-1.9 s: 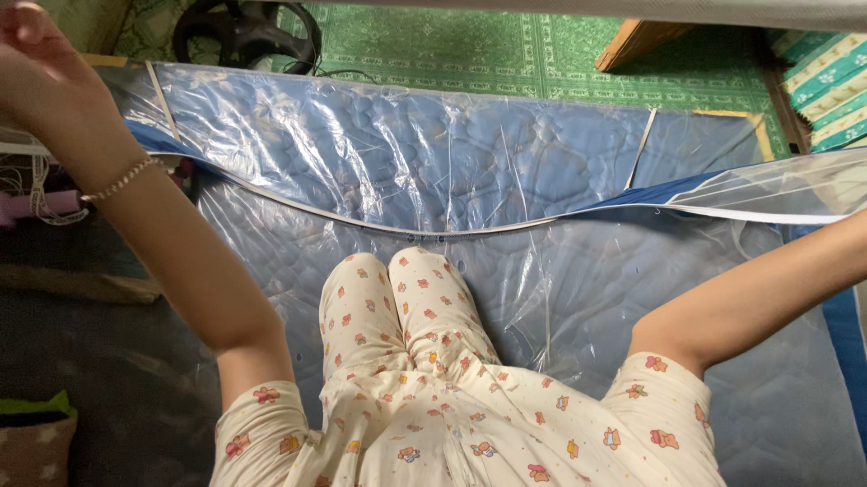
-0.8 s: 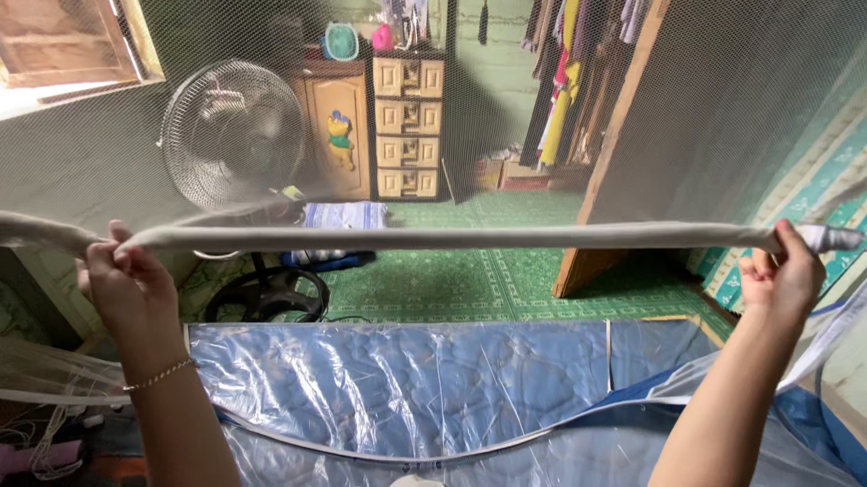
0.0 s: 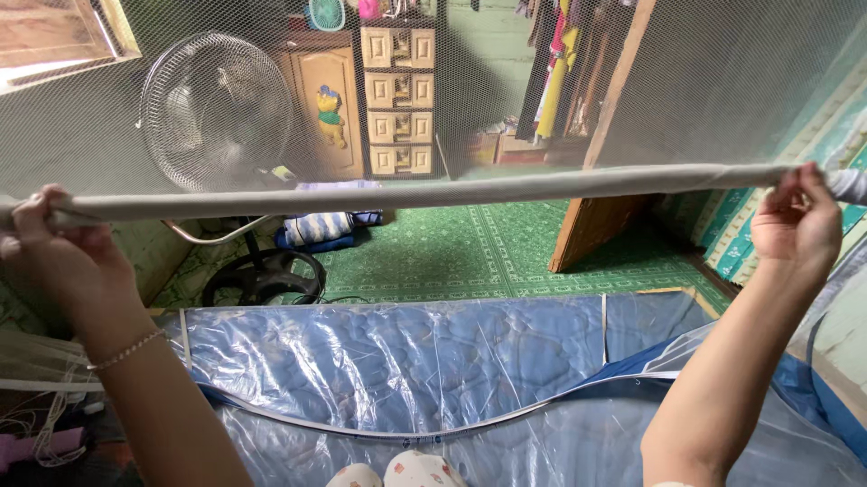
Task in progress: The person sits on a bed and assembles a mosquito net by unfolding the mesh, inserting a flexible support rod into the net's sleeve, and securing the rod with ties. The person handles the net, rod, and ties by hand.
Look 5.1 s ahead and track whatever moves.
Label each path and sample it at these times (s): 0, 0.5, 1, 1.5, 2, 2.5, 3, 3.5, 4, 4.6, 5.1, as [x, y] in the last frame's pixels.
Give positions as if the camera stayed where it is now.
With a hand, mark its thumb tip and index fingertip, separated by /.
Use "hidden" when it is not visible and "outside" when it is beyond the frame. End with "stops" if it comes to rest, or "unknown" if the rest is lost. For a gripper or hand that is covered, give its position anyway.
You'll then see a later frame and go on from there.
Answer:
white mesh mosquito net flap: [433, 193] [442, 172] [440, 171] [431, 134] [425, 119] [431, 92] [434, 58] [432, 47] [441, 17] [454, 7] [490, 11]
left hand: [36, 199]/[28, 194] [39, 179]/[38, 177] [25, 176]/[36, 182] [12, 160]/[12, 153] [12, 140]/[19, 148] outside/[13, 107] [23, 123]/[53, 117] [17, 115]/[43, 108] [25, 109]/[45, 99] [36, 108]/[52, 95] unknown
right hand: [816, 167]/[815, 174] [826, 162]/[825, 164] [845, 157]/[839, 165] [865, 120]/[862, 114] [866, 113]/outside outside outside outside outside outside outside

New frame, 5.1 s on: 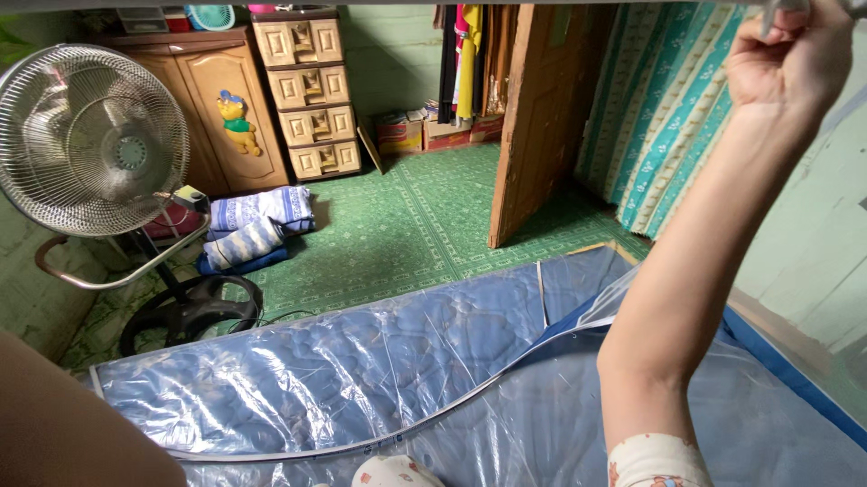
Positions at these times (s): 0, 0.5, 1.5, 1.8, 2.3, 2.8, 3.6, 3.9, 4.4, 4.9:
white mesh mosquito net flap: [393, 3] outside outside outside outside outside outside outside outside [359, 7]
white tie with plastic ring: [769, 16] [769, 16] [769, 16] outside outside outside outside outside outside outside
right hand: outside/[807, 29] outside outside outside outside outside outside outside outside [675, 43]/outside

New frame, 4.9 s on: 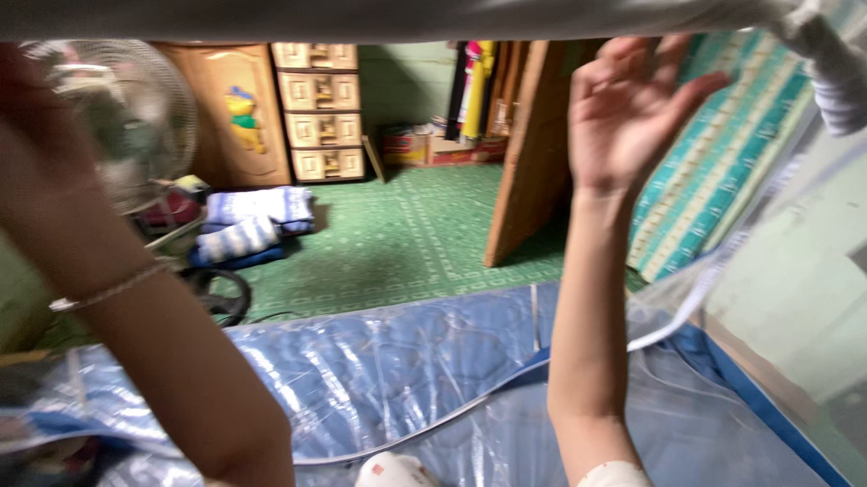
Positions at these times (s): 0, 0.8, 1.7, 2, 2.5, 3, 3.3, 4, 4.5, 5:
white mesh mosquito net flap: [379, 19] [245, 88] [174, 108] [165, 110] [212, 125] [195, 144] [197, 139] [207, 106] [214, 138] [215, 144]
right hand: [708, 83]/[679, 34] outside outside outside outside outside outside outside outside outside

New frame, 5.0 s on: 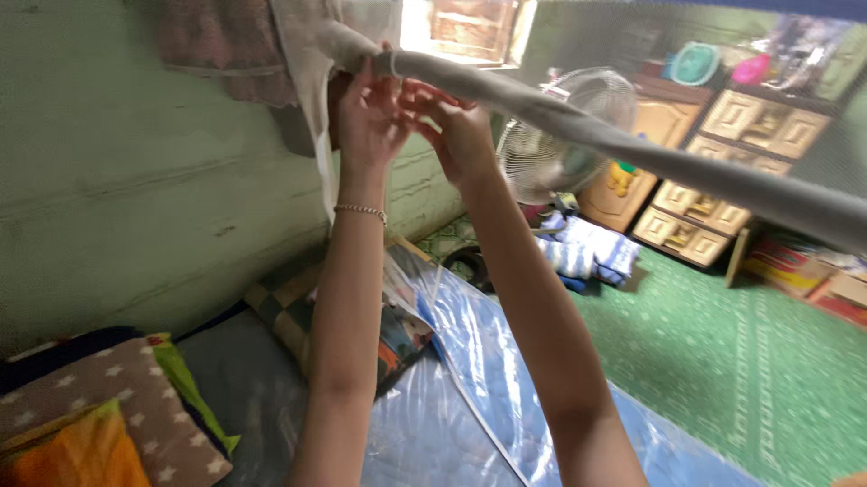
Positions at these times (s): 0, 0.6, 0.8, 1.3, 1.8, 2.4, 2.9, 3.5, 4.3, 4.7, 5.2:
white mesh mosquito net flap: [718, 176] [849, 189] outside outside outside outside outside outside outside outside outside
left hand: [368, 61]/[388, 48] [499, 94]/[544, 62] [633, 167]/[684, 112] outside outside outside outside outside outside outside unknown
right hand: [424, 97]/[417, 80] [651, 218]/[646, 213] [762, 261]/[757, 255] outside unknown

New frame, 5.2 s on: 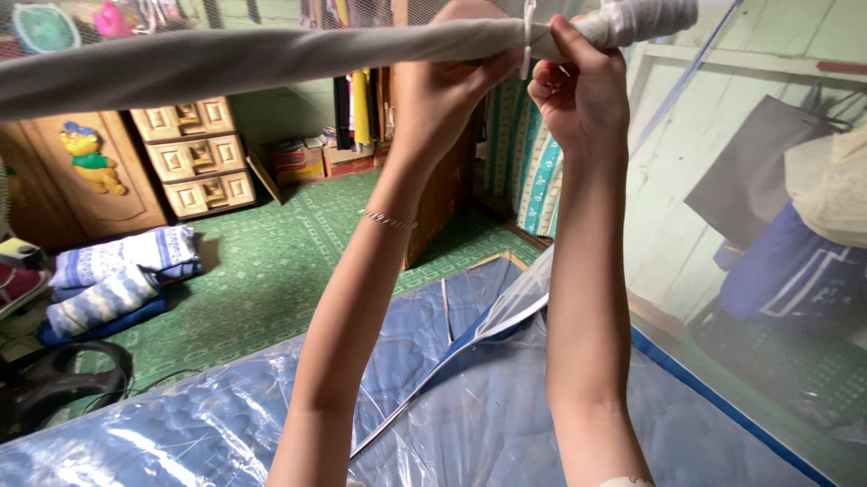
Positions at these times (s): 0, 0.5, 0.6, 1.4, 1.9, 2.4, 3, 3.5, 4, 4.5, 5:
white mesh mosquito net flap: [244, 64] [253, 49] [249, 44] [241, 75] [214, 94] [228, 90] [231, 108] [208, 116] [180, 121] [180, 121] hidden
white tie with plastic ring: [527, 43] [528, 45] [520, 45] [551, 29] [520, 25] [520, 28] [528, 30] [544, 43] [544, 43] hidden hidden
left hand: [513, 56]/[506, 27] [514, 28]/[506, 29] [513, 23]/[506, 29] [529, 36]/[524, 46] [508, 41]/[499, 46] [502, 39]/[502, 43] [506, 61]/[500, 38] [272, 104]/[233, 25] [253, 192]/[176, 107] outside unknown
right hand: [566, 20]/[567, 35] [557, 49]/[523, 62] [538, 44]/[516, 50] [529, 90]/[545, 86] [520, 65]/[534, 34] [518, 65]/[538, 36] [539, 55]/[540, 43] [531, 90]/[519, 52] [343, 172]/[322, 95] outside outside

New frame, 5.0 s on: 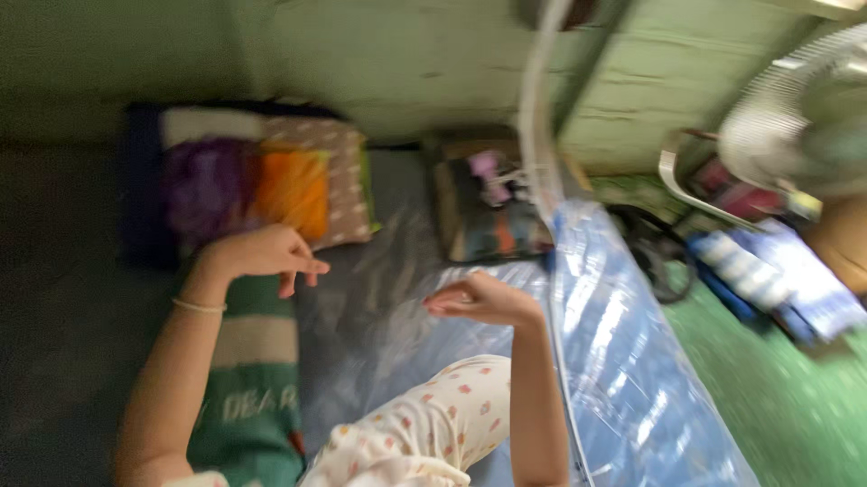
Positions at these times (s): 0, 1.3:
left hand: [324, 267]/[308, 278] [296, 222]/[327, 251]
right hand: [445, 310]/[429, 295] [449, 251]/[436, 283]

